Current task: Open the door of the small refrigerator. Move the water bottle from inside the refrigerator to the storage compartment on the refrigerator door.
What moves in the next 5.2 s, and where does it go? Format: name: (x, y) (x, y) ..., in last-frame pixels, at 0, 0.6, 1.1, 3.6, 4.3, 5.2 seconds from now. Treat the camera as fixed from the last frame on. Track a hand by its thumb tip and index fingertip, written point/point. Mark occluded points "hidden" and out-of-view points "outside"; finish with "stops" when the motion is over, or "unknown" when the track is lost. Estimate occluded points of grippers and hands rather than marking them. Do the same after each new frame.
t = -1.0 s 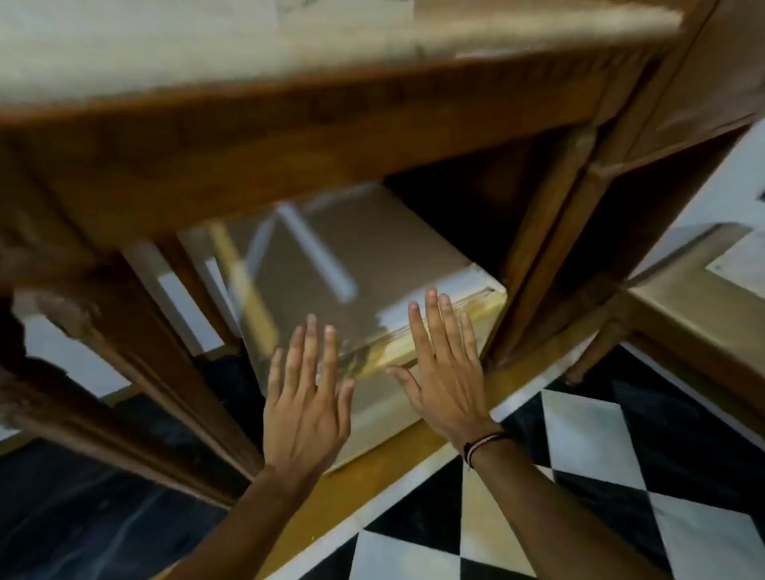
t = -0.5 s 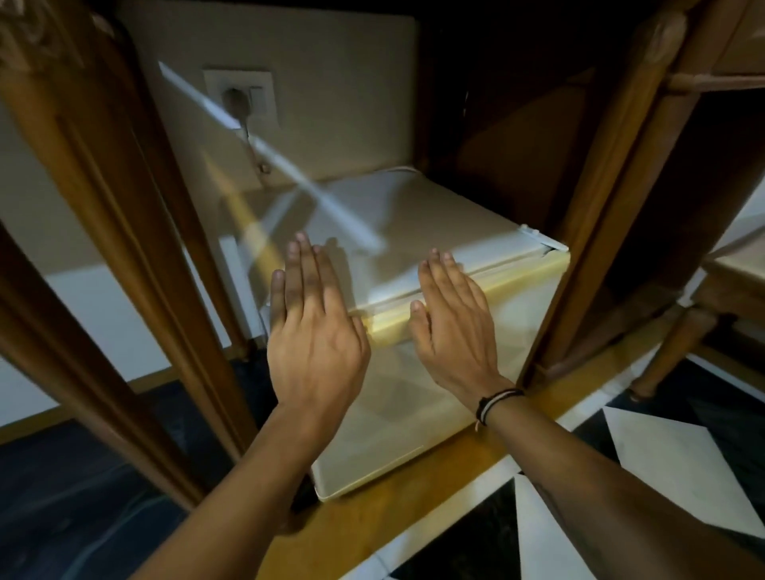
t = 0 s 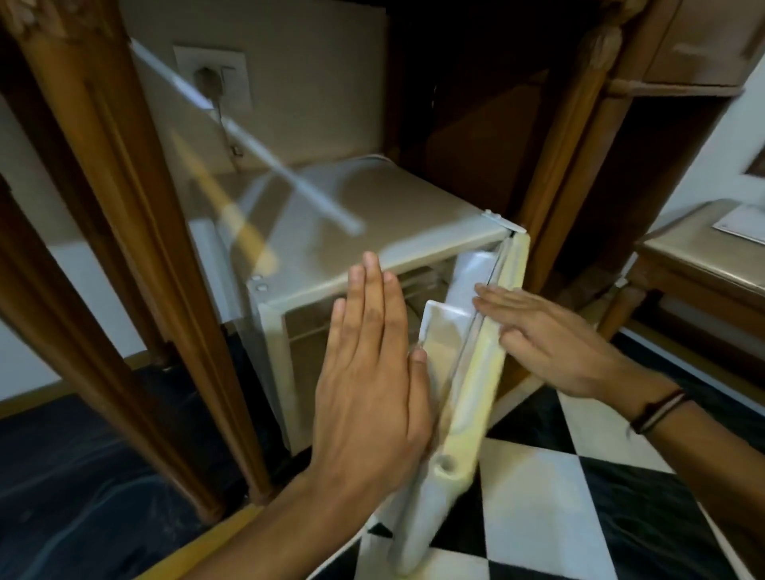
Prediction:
white mini refrigerator door: (460, 389) (623, 424) (605, 400) stops
clear water bottle with pink cap: hidden (550, 499) (543, 475) (482, 361) stops
clear water bottle with pink cap: hidden (366, 311) (366, 311) hidden (415, 323) (517, 392)
left hand: (412, 348)/(383, 271) (446, 398)/(425, 336) (454, 405)/(436, 345) (296, 292)/(271, 252) (294, 288)/(290, 261) (295, 298)/(293, 267)
right hand: (498, 324)/(473, 294) (612, 367)/(615, 336) (577, 497)/(574, 494) (348, 305)/(361, 290) (446, 310)/(449, 296) (528, 344)/(525, 337)

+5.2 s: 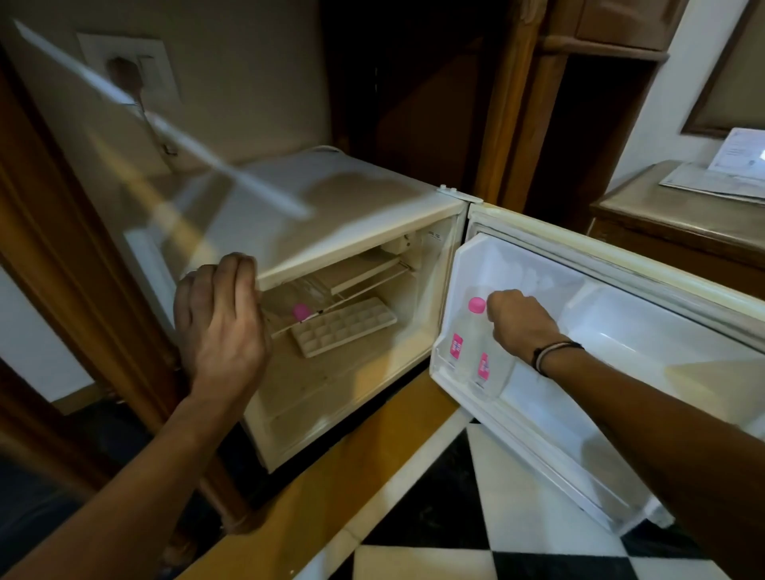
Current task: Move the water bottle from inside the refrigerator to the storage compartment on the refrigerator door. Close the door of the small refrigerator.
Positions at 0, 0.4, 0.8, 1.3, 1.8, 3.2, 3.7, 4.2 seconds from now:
white mini refrigerator door: (604, 359) (604, 359) (604, 359) (604, 359) (604, 359) (604, 359) (525, 406) (372, 371)
clear water bottle with pink cap: (493, 361) (468, 345) (468, 345) (468, 345) (468, 345) (468, 345) (468, 345) hidden
clear water bottle with pink cap: (290, 301) (290, 301) (290, 301) (311, 304) (505, 374) (520, 391) (520, 391) hidden
left hand: (239, 291)/(234, 258) (233, 284)/(222, 258) (238, 286)/(225, 263) (243, 286)/(215, 242) (248, 285)/(230, 240) (249, 288)/(222, 240) (253, 290)/(225, 249) (256, 279)/(242, 256)
right hand: (499, 314)/(496, 308) (415, 322)/(419, 304) (285, 322)/(301, 302) (341, 322)/(348, 311) (510, 336)/(499, 320) (517, 315)/(552, 268) (440, 352)/(461, 303) (351, 303)/(337, 269)

